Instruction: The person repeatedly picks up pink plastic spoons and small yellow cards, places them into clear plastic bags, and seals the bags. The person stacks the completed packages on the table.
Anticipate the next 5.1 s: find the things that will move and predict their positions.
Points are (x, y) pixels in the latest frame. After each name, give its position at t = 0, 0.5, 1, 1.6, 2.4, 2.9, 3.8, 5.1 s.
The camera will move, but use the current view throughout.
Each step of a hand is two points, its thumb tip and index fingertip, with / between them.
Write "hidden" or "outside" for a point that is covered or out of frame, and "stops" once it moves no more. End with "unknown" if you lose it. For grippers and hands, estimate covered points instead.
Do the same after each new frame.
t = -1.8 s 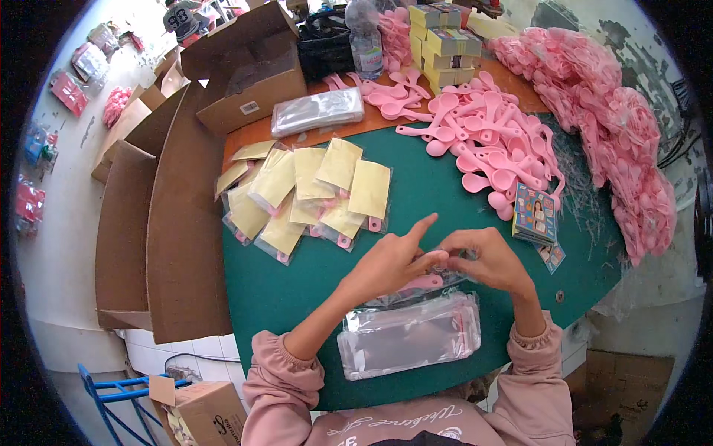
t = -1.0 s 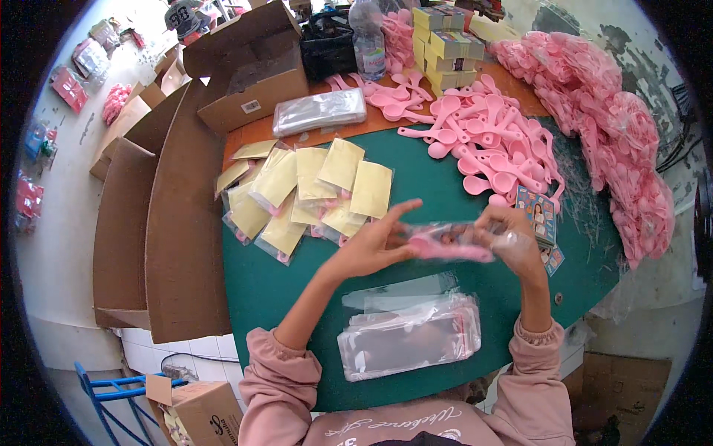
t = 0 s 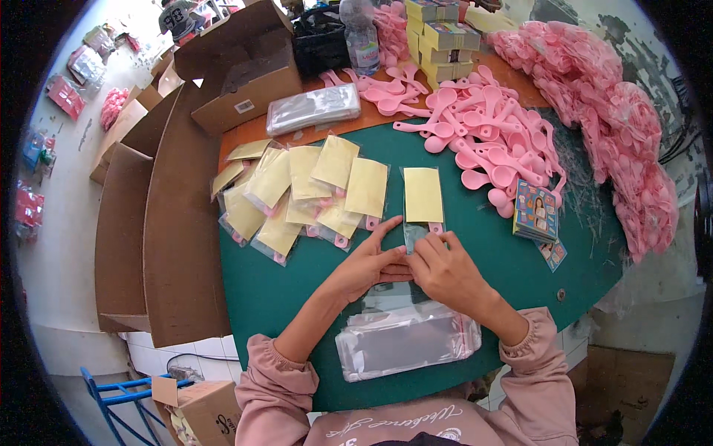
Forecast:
clear packet with spoon and card: (423, 207) (420, 209) (426, 212) (432, 208) (428, 209) (422, 228) hidden hidden
bunch of yellow card packets: (300, 194) (300, 194) (300, 194) (300, 194) (300, 194) (300, 194) (325, 199) (334, 201)
left hand: (405, 249)/(401, 224) (404, 248)/(393, 215) (413, 247)/(421, 231) (417, 246)/(413, 237) (412, 242)/(407, 217) (404, 235)/(397, 207) (281, 171)/(283, 170) (331, 198)/(345, 188)
right hand: (419, 268)/(421, 261) (505, 216)/(509, 214) (437, 255)/(440, 231) (447, 244)/(451, 238) (444, 233)/(449, 218) (435, 229)/(429, 226) (367, 184)/(385, 156) (359, 205)/(362, 145)

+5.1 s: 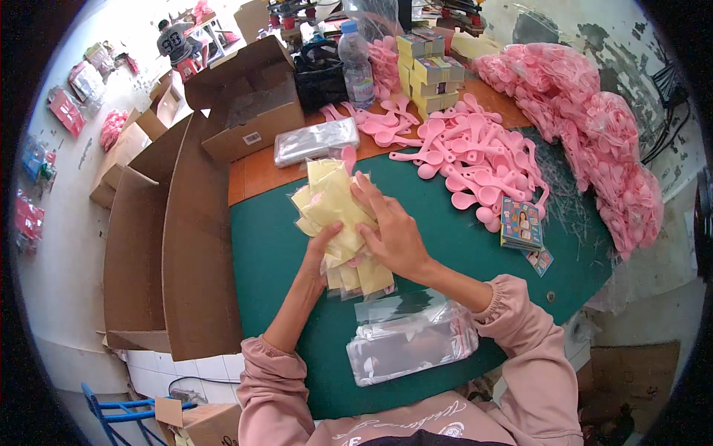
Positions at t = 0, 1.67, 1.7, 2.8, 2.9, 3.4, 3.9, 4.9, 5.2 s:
pink plastic spoon: hidden hidden hidden (466, 176) (473, 168) (446, 225) (438, 231) (396, 269) (393, 273)
clear plastic bag: hidden hidden hidden (418, 311) (425, 305) (405, 273) (401, 280) (413, 253) (410, 258)
picture card with yellow back: hidden hidden hidden hidden hidden hidden (520, 223) (524, 224) (537, 218)
left hand: (336, 223)/(347, 214) (119, 269)/(105, 262) (111, 262)/(97, 255) (445, 328)/(442, 296) (447, 322)/(443, 287) (412, 262)/(403, 249) (417, 259)/(415, 234) (411, 234)/(422, 242) (417, 241)/(423, 251)
right hand: (362, 229)/(363, 176) (473, 246)/(469, 234) (469, 248)/(465, 236) (460, 189)/(468, 178) (462, 178)/(468, 169) (453, 204)/(451, 200) (454, 210)/(463, 196) (534, 214)/(538, 209) (551, 222)/(555, 213)

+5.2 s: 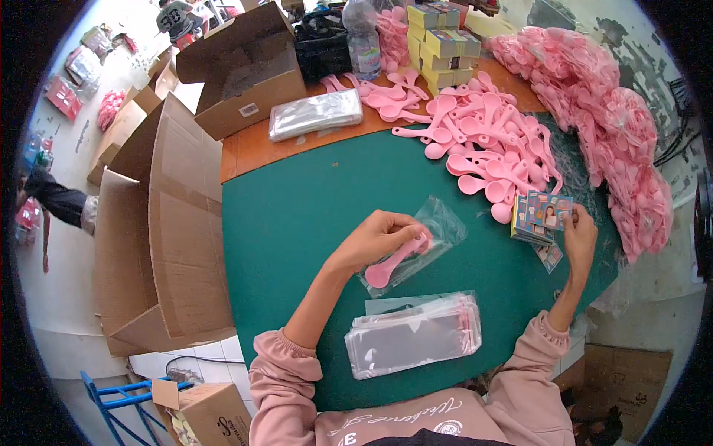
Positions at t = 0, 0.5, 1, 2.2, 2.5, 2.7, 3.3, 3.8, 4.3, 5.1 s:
pink plastic spoon: (394, 261) (393, 259) (403, 271) (418, 231) (429, 234) (429, 233) (430, 240) (430, 241) (432, 238) (426, 246)
clear plastic bag: (413, 245) (410, 247) (424, 259) (427, 223) (419, 216) (421, 215) (421, 218) (425, 219) (421, 225) (418, 221)
picture card with yellow back: (549, 211) (459, 229) (452, 247) (419, 215) (417, 202) (419, 201) (418, 207) (423, 205) (420, 208) (418, 214)
left hand: (422, 227)/(428, 238) (420, 225)/(422, 235) (431, 244)/(432, 246) (399, 213)/(389, 182) (399, 229)/(390, 211) (407, 248)/(398, 219) (410, 261)/(395, 222) (405, 254)/(410, 242) (399, 256)/(404, 242) (404, 254)/(397, 251)
right hand: (562, 216)/(567, 207) (486, 224)/(483, 216) (468, 243)/(470, 237) (449, 242)/(439, 232) (442, 244)/(443, 212) (434, 268)/(432, 244) (420, 284)/(422, 276) (569, 179)/(571, 166) (444, 247)/(444, 239) (436, 245)/(437, 246)

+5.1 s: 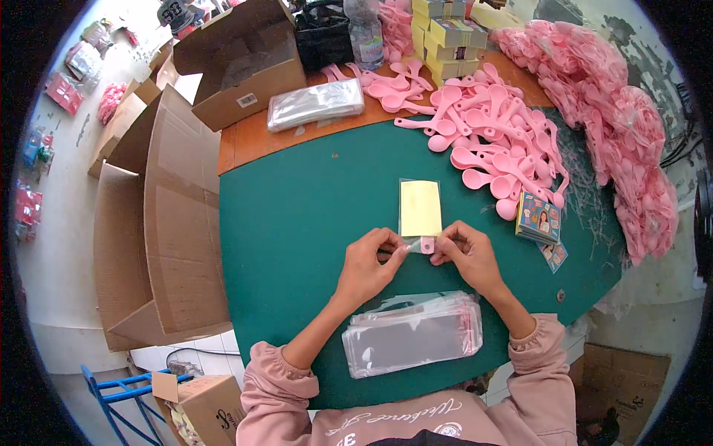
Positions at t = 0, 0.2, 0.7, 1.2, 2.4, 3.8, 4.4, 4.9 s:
pink plastic spoon: (428, 243) (426, 239) (424, 240) (331, 159) stops
clear plastic bag: (420, 215) (418, 213) (418, 212) (352, 174) stops
picture card with yellow back: (420, 209) (418, 205) (417, 204) (355, 176) stops
pink plastic spoon: hidden hidden (489, 182) (473, 199) (448, 225) (389, 266) (391, 271) (393, 274)
clear plastic bag: hidden hidden hidden (424, 312) (398, 266) (411, 245) (407, 257) (411, 263)
picture card with yellow back: (540, 215) (540, 215) (540, 215) (540, 215) (540, 215) (544, 213) (464, 243) (463, 243)
left hand: (405, 249)/(398, 246) (403, 247)/(398, 244) (400, 245)/(401, 220) (443, 321)/(440, 301) (413, 246)/(411, 232) (419, 218)/(431, 227) (424, 225)/(431, 234) (427, 234)/(432, 242)
right hand: (438, 241)/(439, 242) (443, 237)/(446, 236) (443, 238)/(439, 226) (480, 198)/(479, 184) (471, 205)/(486, 193) (560, 212)/(569, 205) (486, 229)/(488, 224) (482, 234)/(490, 231)

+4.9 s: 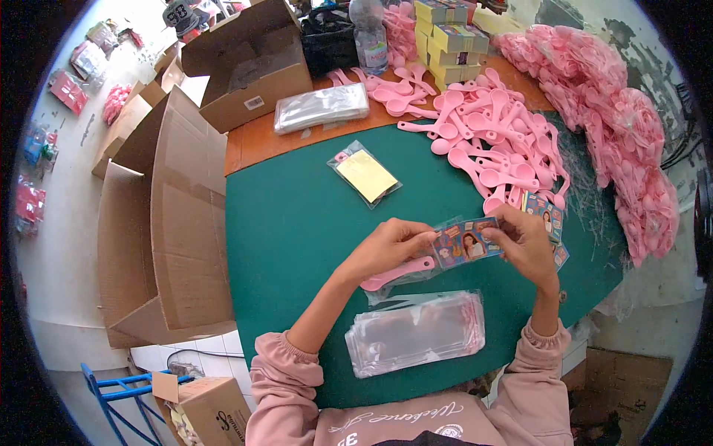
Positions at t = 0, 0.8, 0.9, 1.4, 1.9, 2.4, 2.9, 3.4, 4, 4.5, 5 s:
pink plastic spoon: (397, 273) (423, 258) (434, 251) (429, 213) (430, 213) (424, 212) (426, 213) (429, 220) (420, 222) (422, 223) (433, 216)
clear plastic bag: (414, 263) (438, 252) (447, 244) (416, 202) (417, 201) (416, 202) (414, 201) (415, 205) (413, 210) (416, 210) (425, 208)
picture card with yellow back: (466, 242) (431, 245) (433, 237) (413, 184) (415, 183) (414, 183) (412, 184) (413, 191) (413, 191) (416, 191) (424, 189)
left hand: (431, 234)/(436, 242) (405, 257)/(420, 210) (407, 245)/(415, 200) (395, 227)/(394, 215) (382, 229)/(382, 213) (403, 242)/(392, 206) (402, 247)/(382, 197) (401, 242)/(367, 190) (401, 238)/(395, 210) (397, 233)/(401, 230) (393, 231)/(395, 219)
right hand: (485, 234)/(492, 231) (457, 247)/(465, 242) (459, 240)/(464, 235) (429, 266)/(424, 242) (411, 259)/(413, 250) (426, 239)/(421, 225) (413, 260)/(414, 246) (412, 266)/(416, 258) (542, 159)/(541, 140) (433, 237)/(434, 225) (442, 233)/(446, 223)

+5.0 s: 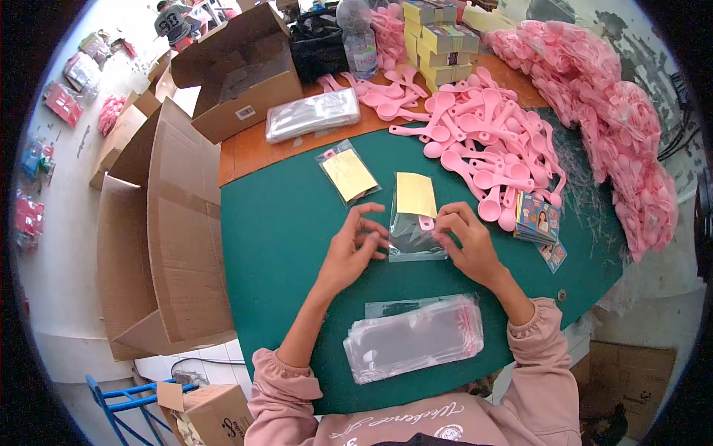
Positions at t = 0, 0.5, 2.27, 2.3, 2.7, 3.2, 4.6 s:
pink plastic spoon: (426, 222) (421, 236) (326, 215) stops
clear plastic bag: (417, 214) (411, 210) (322, 184) stops
picture card with yellow back: (416, 195) (411, 204) (323, 182) stops
pink plastic spoon: hidden (491, 199) (472, 229) (469, 238) (454, 249) (435, 268) (380, 271)
clear plastic bag: hidden hidden (425, 297) (420, 294) (404, 290) (405, 289) (404, 254)
left hand: (386, 237)/(388, 226) (395, 243)/(389, 239) (434, 291)/(437, 279) (431, 283)/(435, 274) (421, 262)/(419, 246) (424, 266)/(429, 249) (408, 227)/(421, 235)
right hand: (435, 237)/(439, 228) (431, 236)/(431, 237) (479, 224)/(470, 209) (477, 236)/(466, 221) (462, 244)/(454, 235) (444, 264)/(436, 254) (559, 205)/(568, 198)

